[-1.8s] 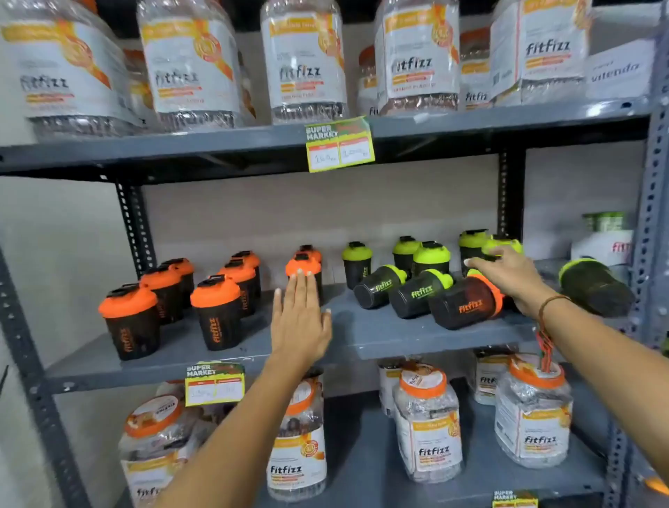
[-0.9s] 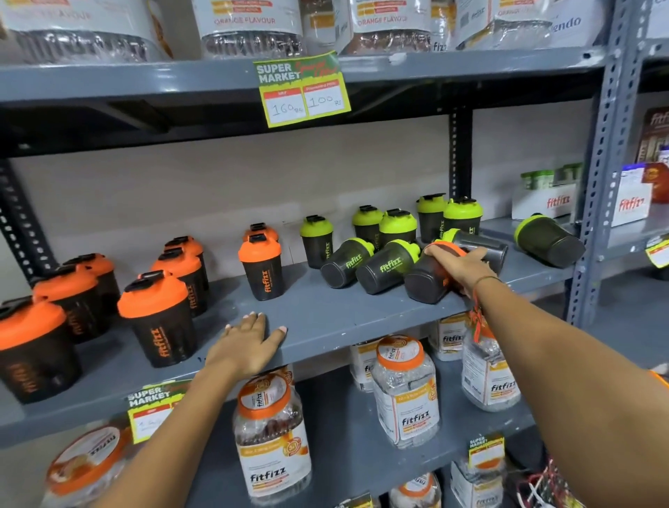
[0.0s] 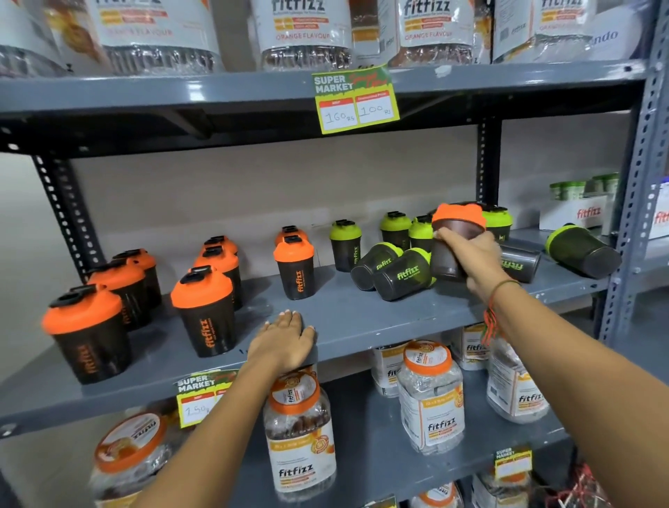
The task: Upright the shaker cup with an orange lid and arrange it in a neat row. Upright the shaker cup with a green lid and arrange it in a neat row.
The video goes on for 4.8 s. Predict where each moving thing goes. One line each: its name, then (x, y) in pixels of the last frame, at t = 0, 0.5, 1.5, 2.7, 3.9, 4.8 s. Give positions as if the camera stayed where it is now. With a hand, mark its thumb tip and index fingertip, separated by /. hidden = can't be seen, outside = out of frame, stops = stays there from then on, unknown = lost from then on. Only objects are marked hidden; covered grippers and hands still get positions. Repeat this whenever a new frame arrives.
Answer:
black shaker cup with orange lid: (457, 241) (321, 279) (312, 292) stops
black shaker cup with green lid: (375, 265) (375, 265) (375, 265) (362, 248) (356, 255) (356, 255)
black shaker cup with green lid: (405, 274) (405, 274) (405, 274) (405, 274) (405, 274) (387, 266)
left hand: (310, 325)/(295, 309) (297, 328)/(286, 314) (295, 327)/(287, 311) (288, 320)/(285, 301) (289, 323)/(287, 311) (289, 322)/(291, 322)
right hand: (434, 229)/(464, 237) (294, 283)/(336, 243) (366, 234)/(381, 224) (344, 231)/(358, 220) (403, 241)/(434, 231) (375, 254)/(374, 233)

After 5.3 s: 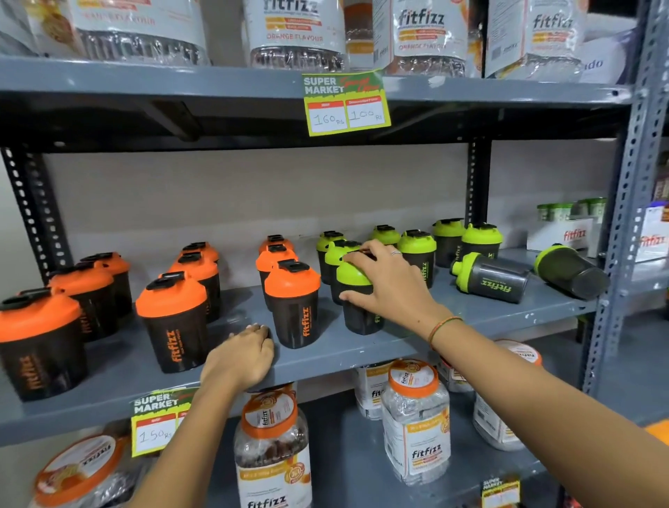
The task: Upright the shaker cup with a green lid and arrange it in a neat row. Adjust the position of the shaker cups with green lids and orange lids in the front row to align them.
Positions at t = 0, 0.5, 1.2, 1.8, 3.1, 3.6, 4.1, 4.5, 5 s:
black shaker cup with green lid: (490, 279) (482, 277) (446, 270) (441, 279) (441, 279) (441, 279) (441, 279) (441, 279) (448, 277)
black shaker cup with green lid and loop: (572, 271) (572, 271) (572, 271) (572, 271) (545, 247) (519, 264) (527, 267) stops
right hand: (341, 292)/(347, 256) (453, 283)/(481, 254) (431, 267)/(454, 245) (479, 245)/(484, 242) (521, 256)/(547, 248) (495, 279)/(530, 249) (525, 268)/(553, 239) (522, 284)/(520, 261) (524, 287)/(515, 268)

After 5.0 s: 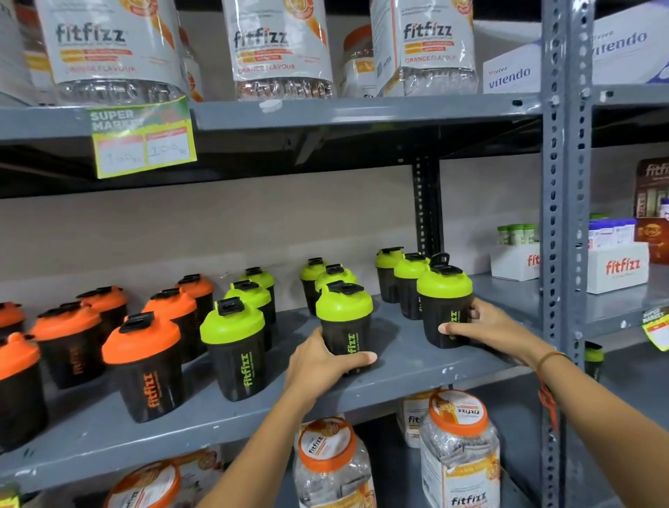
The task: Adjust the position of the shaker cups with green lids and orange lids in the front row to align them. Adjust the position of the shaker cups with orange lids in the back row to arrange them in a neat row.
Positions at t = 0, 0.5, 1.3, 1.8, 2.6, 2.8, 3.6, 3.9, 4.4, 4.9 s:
black shaker cup with green lid: (235, 349) (235, 349) (235, 349) (247, 347) (256, 346) stops
black shaker cup with green lid: (346, 325) (352, 324) (359, 331) stops
black shaker cup with green lid: (334, 282) (334, 282) (334, 282) (334, 297) (325, 296) stops
left hand: (379, 353)/(345, 338) (386, 361)/(349, 334) (263, 371)/(191, 323) (264, 363)/(223, 320) (163, 354)/(80, 318) (164, 382)/(115, 338) (159, 398)/(139, 358) (159, 398)/(141, 356) (80, 356)/(61, 326) outside
right hand: (441, 334)/(442, 308) (439, 332)/(447, 304) (337, 242)/(337, 230) (319, 288)/(326, 271) (266, 241)/(265, 221) (231, 280)/(231, 257) (230, 312)/(241, 282) (232, 312)/(245, 281) (193, 255)/(218, 228) outside/(36, 292)

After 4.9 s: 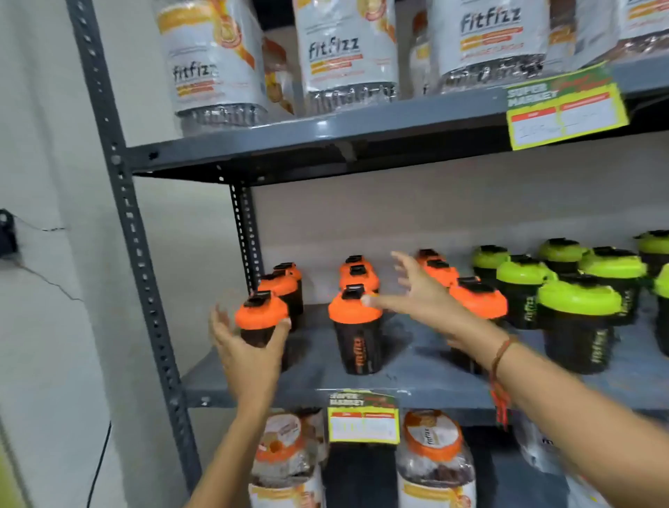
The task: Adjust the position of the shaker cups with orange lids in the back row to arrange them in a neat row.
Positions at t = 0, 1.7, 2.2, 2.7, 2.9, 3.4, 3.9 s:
black shaker cup with orange lid: (360, 285) (353, 295) (347, 293) stops
left hand: (287, 320)/(222, 305) (273, 292)/(257, 284) unknown
right hand: (361, 304)/(385, 253) (348, 272)/(363, 253) (344, 292)/(349, 266) (339, 291)/(350, 262) (354, 237)/(369, 228) (345, 366)/(368, 307) (343, 365)/(358, 313)

